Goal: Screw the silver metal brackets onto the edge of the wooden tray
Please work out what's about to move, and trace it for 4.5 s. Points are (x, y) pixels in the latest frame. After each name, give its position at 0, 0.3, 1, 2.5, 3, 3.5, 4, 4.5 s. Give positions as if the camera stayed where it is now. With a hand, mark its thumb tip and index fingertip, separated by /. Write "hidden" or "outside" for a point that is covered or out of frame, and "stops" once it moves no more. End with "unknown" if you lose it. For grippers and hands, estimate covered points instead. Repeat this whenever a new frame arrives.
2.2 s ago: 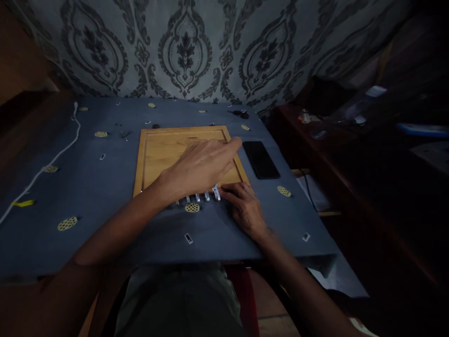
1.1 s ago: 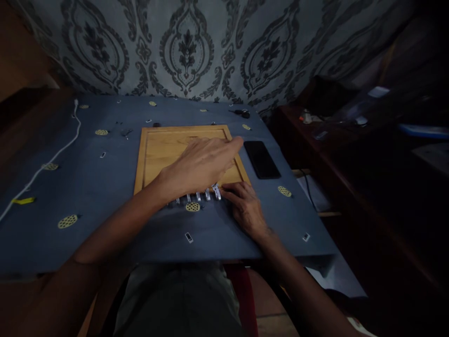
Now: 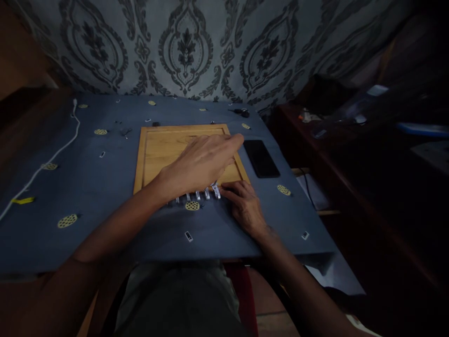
yellow-handled screwdriver: (218, 177) (231, 157) (231, 156) (232, 156) (230, 158) (229, 161) hidden hidden
silver metal bracket strip: (188, 196) (188, 195) (188, 195) (187, 195) (187, 194) (187, 194) (186, 190) (211, 188)
left hand: (225, 154)/(230, 159) (229, 157)/(230, 156) (229, 157)/(228, 156) (233, 158)/(229, 158) (232, 156)/(231, 159) (230, 152)/(235, 156) (217, 144)/(228, 146) (212, 201)/(205, 186)

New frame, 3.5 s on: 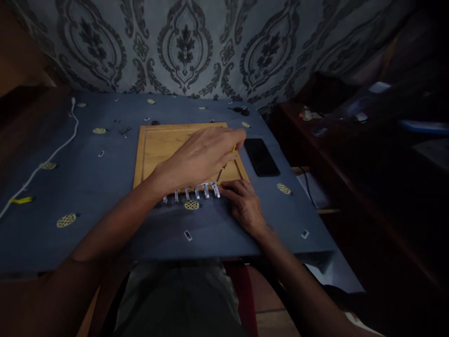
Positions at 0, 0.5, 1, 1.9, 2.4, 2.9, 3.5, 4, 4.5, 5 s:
yellow-handled screwdriver: (228, 159) hidden hidden hidden hidden (215, 117) hidden hidden hidden hidden
silver metal bracket strip: (187, 193) (186, 189) (210, 187) (210, 188) (209, 188) (184, 189) (171, 190) (173, 189) (174, 189) (170, 189)
left hand: (229, 150)/(234, 154) (216, 142)/(228, 144) (212, 200)/(205, 184) (205, 199)/(200, 189) (206, 199)/(200, 189) (229, 118)/(240, 120) (251, 106)/(251, 129) (241, 125)/(245, 136) (240, 128)/(245, 141) (246, 136)/(253, 143)

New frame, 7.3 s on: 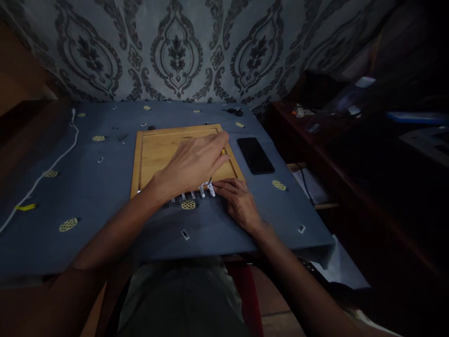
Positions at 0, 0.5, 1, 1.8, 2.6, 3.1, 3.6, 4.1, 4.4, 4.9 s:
yellow-handled screwdriver: (221, 156) (216, 171) (215, 168) (210, 161) (169, 159) (170, 168) stops
left hand: (223, 155)/(221, 150) (218, 155)/(220, 161) (211, 157)/(221, 161) (209, 147)/(215, 150) (160, 157)/(157, 154) (154, 168)/(154, 167) (128, 143)/(124, 137) (118, 146)/(124, 146) unknown

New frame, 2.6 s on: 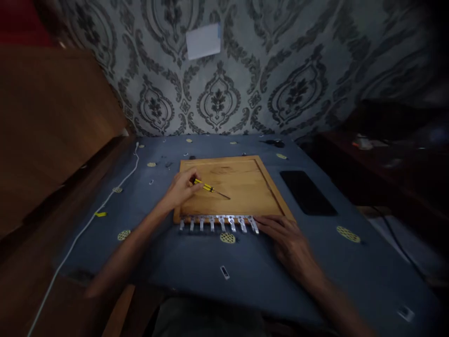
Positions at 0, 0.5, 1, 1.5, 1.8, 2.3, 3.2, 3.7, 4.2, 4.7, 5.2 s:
yellow-handled screwdriver: (210, 188) (208, 196) stops
left hand: (201, 185)/(199, 183) (194, 194)/(193, 193) (172, 169)/(169, 164) (165, 171)/(168, 171) unknown

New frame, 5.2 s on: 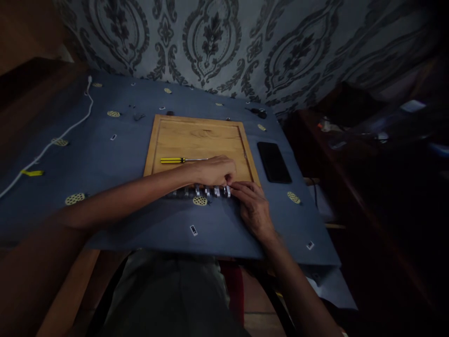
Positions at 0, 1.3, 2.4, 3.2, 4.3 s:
silver metal bracket strip: (196, 192) (165, 183) (190, 184) (213, 185) (214, 185)
left hand: (221, 182)/(226, 189) (224, 188)/(222, 191) (233, 229)/(230, 204) (211, 196)/(213, 179) (214, 196)/(210, 182)
right hand: (239, 195)/(222, 190) (240, 196)/(221, 187) (239, 196)/(220, 187) (234, 195)/(220, 187) (230, 195)/(220, 188)

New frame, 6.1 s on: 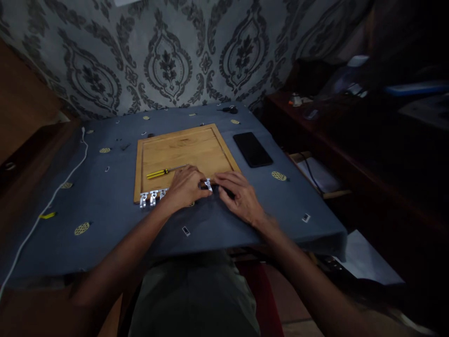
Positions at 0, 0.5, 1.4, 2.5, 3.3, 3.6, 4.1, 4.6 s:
silver metal bracket strip: (161, 195) (160, 194) (163, 195) (174, 195) stops
right hand: (219, 187)/(208, 183) (219, 191)/(212, 190) (216, 192)/(213, 195) (213, 181)/(215, 183) (209, 181)/(211, 183) (204, 180)/(210, 185) stops

